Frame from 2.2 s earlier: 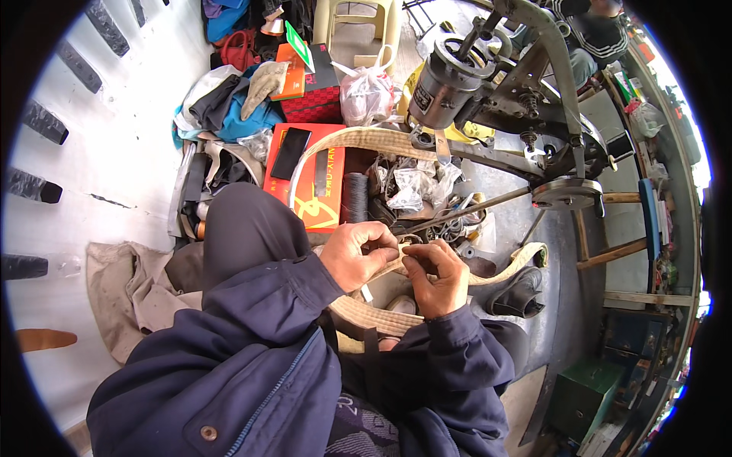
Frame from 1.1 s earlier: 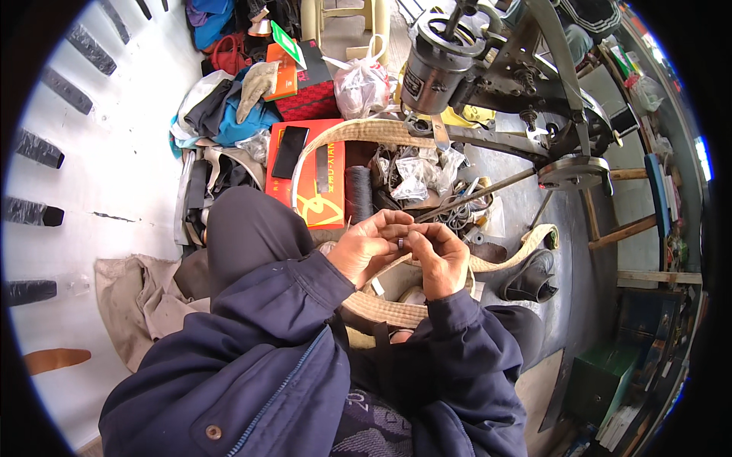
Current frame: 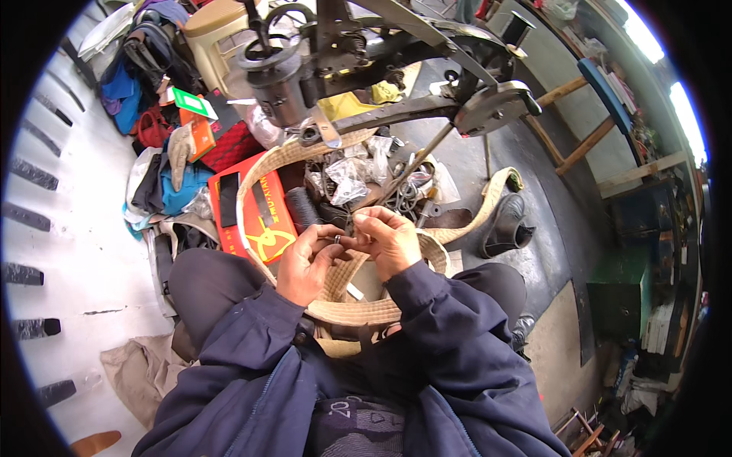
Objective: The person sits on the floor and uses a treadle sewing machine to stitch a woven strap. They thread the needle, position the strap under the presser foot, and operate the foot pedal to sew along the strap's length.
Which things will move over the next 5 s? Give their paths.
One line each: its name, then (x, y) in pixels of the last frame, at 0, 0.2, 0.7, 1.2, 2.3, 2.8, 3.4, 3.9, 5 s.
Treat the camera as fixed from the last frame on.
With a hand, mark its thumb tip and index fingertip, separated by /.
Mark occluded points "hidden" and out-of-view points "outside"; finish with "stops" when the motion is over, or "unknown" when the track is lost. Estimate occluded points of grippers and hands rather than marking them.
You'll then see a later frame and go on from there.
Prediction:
small metal bobbin shuttle: (339, 240) (325, 234) (324, 235) (328, 236) (331, 238) (339, 243) (338, 243) (334, 247) (335, 237)
left hand: (337, 245)/(342, 234) (311, 229)/(329, 232) (309, 227)/(331, 235) (313, 227)/(331, 235) (314, 232)/(334, 236) (323, 235)/(341, 236) (327, 237)/(337, 232) (324, 236)/(330, 237) (321, 238)/(321, 242)
right hand: (360, 216)/(358, 216) (356, 227)/(357, 223) (342, 241)/(344, 231) (343, 241)/(343, 232) (343, 240)/(346, 232) (341, 243)/(345, 235) (345, 242)/(346, 235) (344, 246)/(343, 237) (342, 234)/(343, 232)

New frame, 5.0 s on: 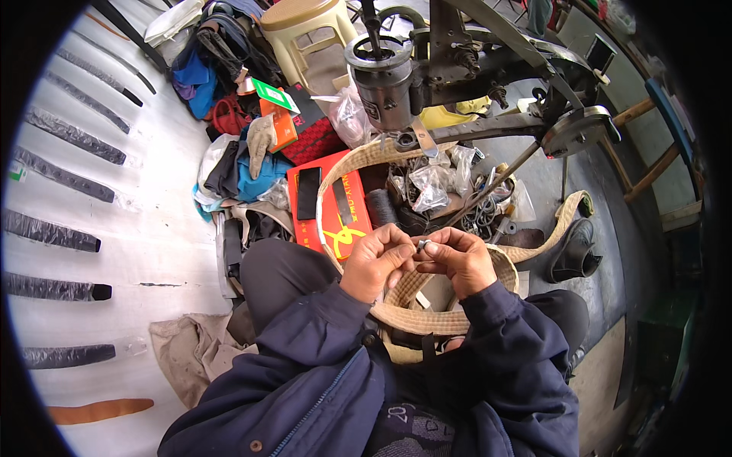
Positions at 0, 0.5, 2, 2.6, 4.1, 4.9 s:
left hand: (407, 245)/(407, 248) (401, 240)/(401, 241) (396, 231)/(396, 235) (402, 234)/(400, 236) (406, 237)/(404, 241) (405, 237)/(404, 241)

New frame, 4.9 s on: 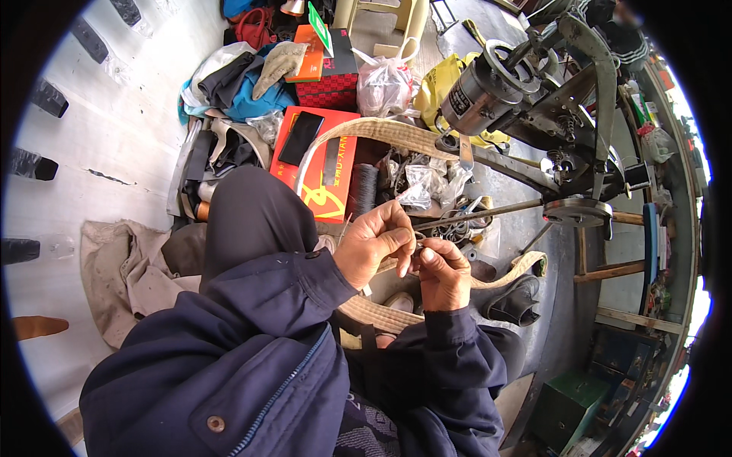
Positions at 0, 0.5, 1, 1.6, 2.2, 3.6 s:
right hand: (426, 254)/(427, 242) (424, 252)/(423, 237) (420, 252)/(424, 233) (421, 253)/(425, 235) (419, 250)/(414, 238) (406, 255)/(409, 238)

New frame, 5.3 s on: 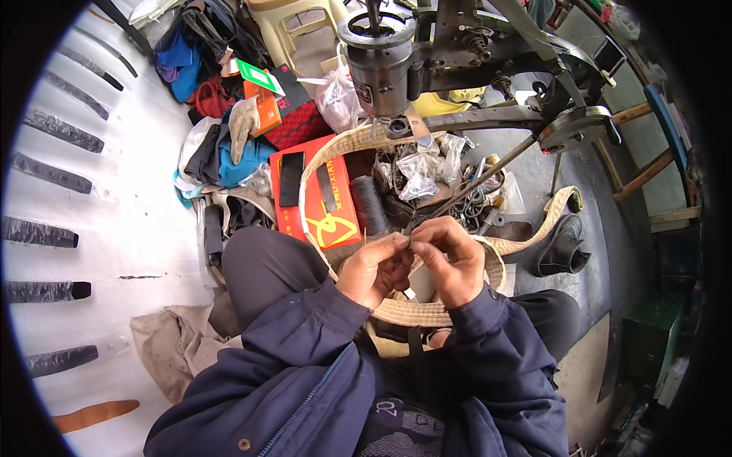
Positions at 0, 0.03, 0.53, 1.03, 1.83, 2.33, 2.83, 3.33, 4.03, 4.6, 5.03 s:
small metal bobbin shuttle: (409, 241) (411, 243) (404, 233) (405, 234) (406, 235) (405, 235) (405, 235) (405, 234) (407, 241) (410, 248) (405, 255)
thin metal threading wire: (365, 236) (365, 237) hidden hidden hidden hidden hidden hidden hidden hidden (375, 224)
right hand: (419, 244)/(418, 236) (423, 242)/(422, 235) (417, 244)/(418, 239) (416, 245)/(416, 248) (415, 247)/(414, 249) (414, 248)/(412, 251) (415, 248)/(412, 251) (414, 248)/(413, 251) (418, 247)/(419, 240) (508, 204)/(504, 199) (501, 228)/(503, 227)

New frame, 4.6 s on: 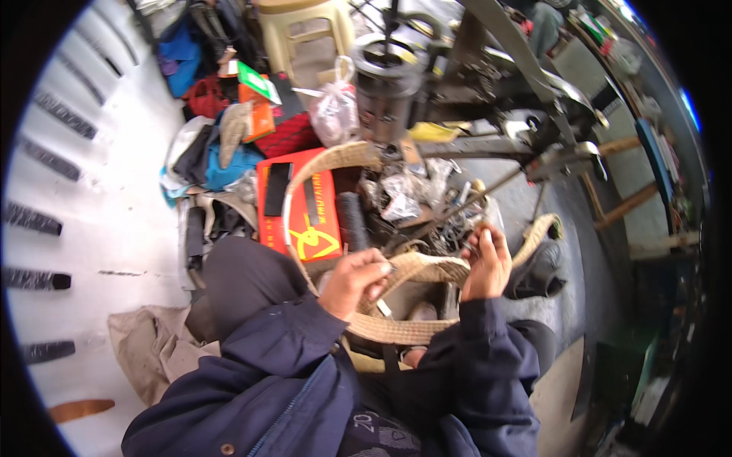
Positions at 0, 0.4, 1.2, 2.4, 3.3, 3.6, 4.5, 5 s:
plastic syringe of amber oil: hidden hidden (492, 248) (373, 312) (468, 211) (460, 198) (446, 190) (445, 186)
thin metal threading wire: hidden (359, 244) hidden hidden (310, 270) stops
left hand: (387, 266)/(386, 273) (381, 270)/(381, 278) (395, 266)/(397, 271) (387, 259)/(397, 259) (392, 260)/(402, 263) stops
right hand: (489, 232)/(486, 226) (480, 251)/(481, 251) (470, 255)/(472, 248) (359, 365)/(387, 290) (524, 243)/(496, 205) (536, 194)/(478, 185) (546, 178)/(468, 192) (547, 176)/(469, 190)

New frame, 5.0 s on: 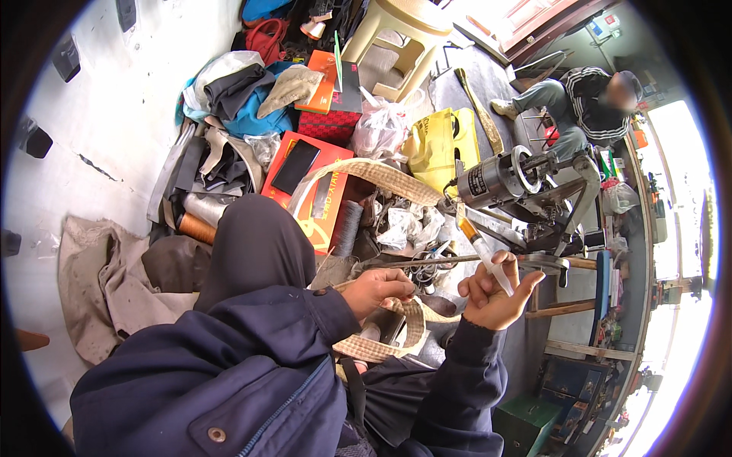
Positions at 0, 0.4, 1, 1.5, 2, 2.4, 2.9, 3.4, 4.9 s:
small metal bobbin shuttle: (413, 288) (413, 288) (413, 289) (412, 290) (412, 288) (412, 290) (407, 284) (419, 316) (425, 257)
plastic syringe of amber oil: (483, 251) (483, 251) (484, 254) (482, 255) (480, 257) (481, 259) (473, 292) (465, 336) (441, 275)
thin metal threading wire: (321, 264) (322, 264) (321, 265) (322, 265) (321, 265) (322, 266) (341, 270) (365, 275) hidden
left hand: (410, 287)/(413, 292) (410, 288)/(413, 291) (409, 287)/(411, 291) (410, 289)/(411, 292) (409, 288)/(411, 292) (410, 289)/(409, 292) (404, 282)/(406, 284) (417, 315)/(415, 317) (425, 265)/(434, 252)
right hand: (550, 276)/(497, 261) (550, 277)/(497, 262) (551, 279)/(497, 263) (548, 279)/(494, 264) (543, 279)/(493, 267) (542, 282)/(493, 270) (482, 345)/(458, 316) (435, 331)/(444, 319) (429, 278)/(436, 263)

